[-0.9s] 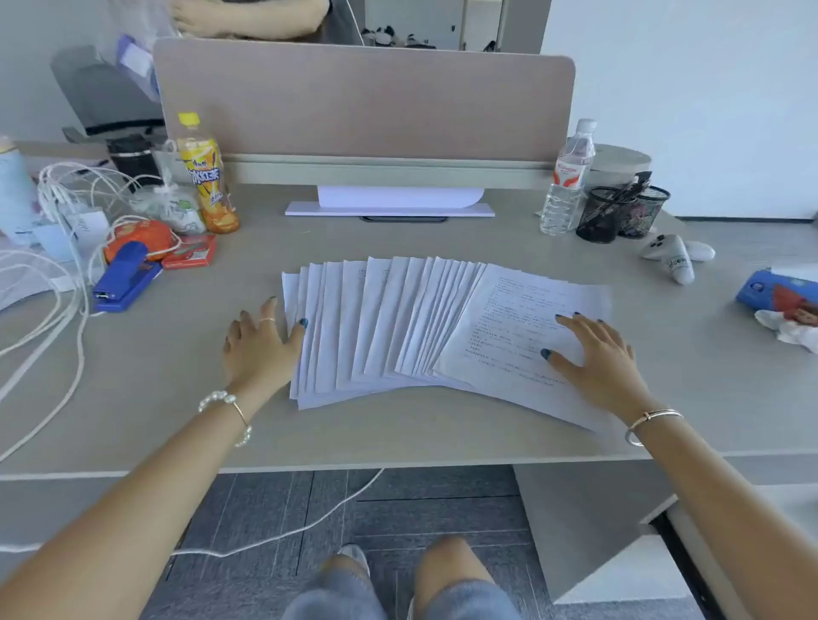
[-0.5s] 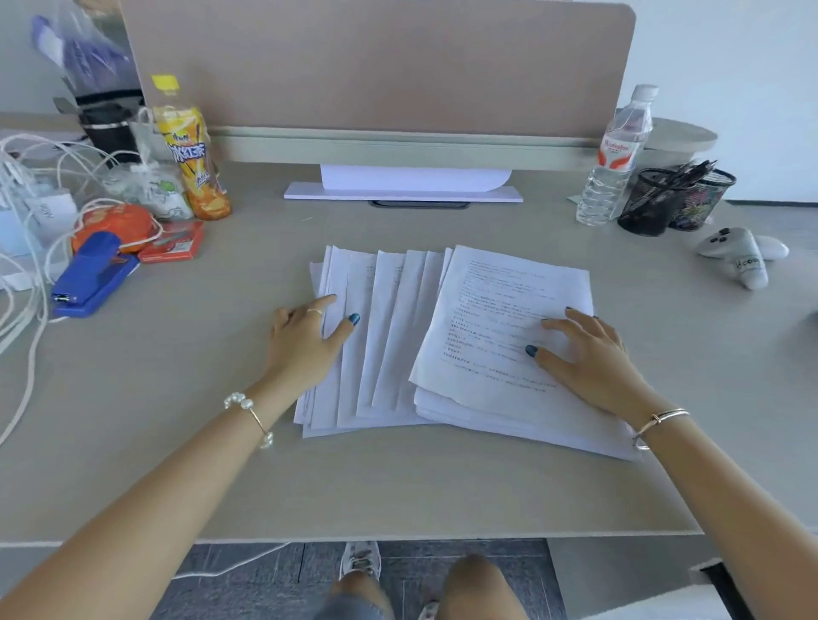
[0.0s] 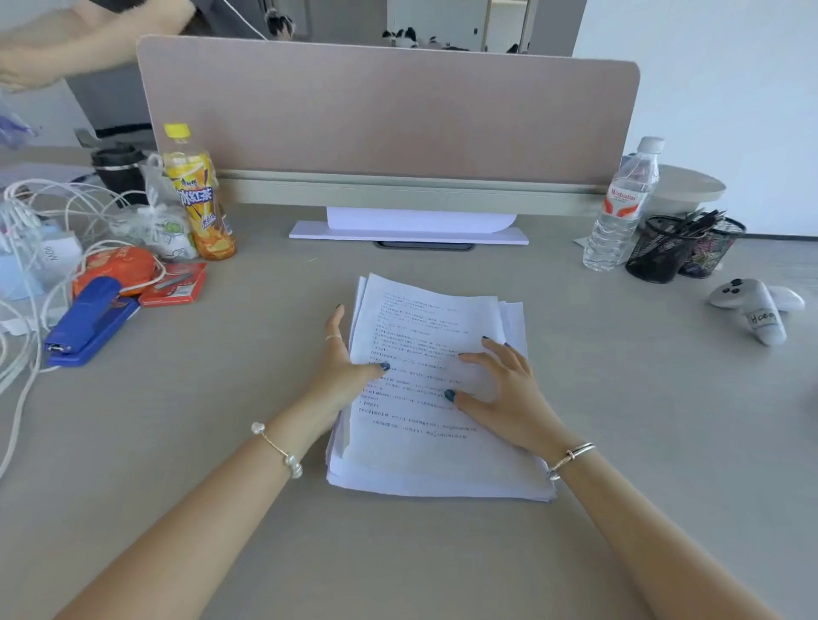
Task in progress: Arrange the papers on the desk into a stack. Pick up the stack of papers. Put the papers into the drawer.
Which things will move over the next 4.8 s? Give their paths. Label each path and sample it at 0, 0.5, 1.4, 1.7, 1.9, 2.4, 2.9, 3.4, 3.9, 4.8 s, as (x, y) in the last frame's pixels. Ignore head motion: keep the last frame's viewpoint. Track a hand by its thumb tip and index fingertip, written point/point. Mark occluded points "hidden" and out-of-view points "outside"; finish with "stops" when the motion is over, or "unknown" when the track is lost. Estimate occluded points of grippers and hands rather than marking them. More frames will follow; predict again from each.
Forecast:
stack of printed white papers: (432, 386) (467, 309) (510, 292) (514, 294) (518, 280) (539, 294) outside hidden hidden hidden
left hand: (389, 361)/(349, 301) (422, 322)/(380, 232) (420, 315)/(427, 305) (427, 326)/(434, 325) (429, 324)/(429, 328) (457, 346)/(457, 337) (686, 458)/(684, 437) outside outside outside
right hand: (451, 394)/(458, 354) (530, 323)/(509, 321) (537, 342)/(538, 341) (539, 352)/(541, 352) (545, 349)/(546, 341) (570, 369)/(565, 349) outside outside outside outside

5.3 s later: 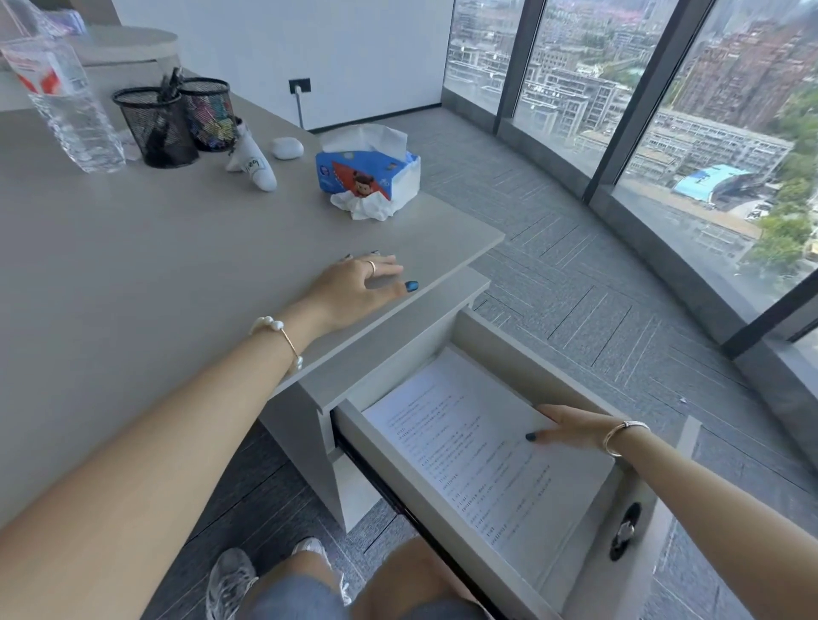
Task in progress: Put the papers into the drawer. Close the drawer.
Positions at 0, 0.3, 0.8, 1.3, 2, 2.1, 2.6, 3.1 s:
stack of printed white papers: (483, 454) (480, 461) (485, 493) (485, 493) (485, 493) (485, 493) (485, 493) hidden
gray cabinet drawer: (511, 473) (511, 473) (511, 473) (494, 470) (470, 445) (457, 428) (425, 388) (415, 372)
left hand: (412, 285)/(404, 267) (412, 287)/(404, 266) (414, 289)/(403, 266) (410, 294)/(404, 269) (412, 291)/(403, 268) (411, 291)/(401, 270) (394, 280)/(403, 270) (400, 279)/(405, 269)
right hand: (525, 438)/(522, 422) (521, 441)/(529, 413) (510, 444)/(527, 392) (642, 568)/(666, 459) (572, 574)/(609, 458) (542, 545)/(584, 438) (423, 421)/(469, 353) (392, 378)/(432, 326)

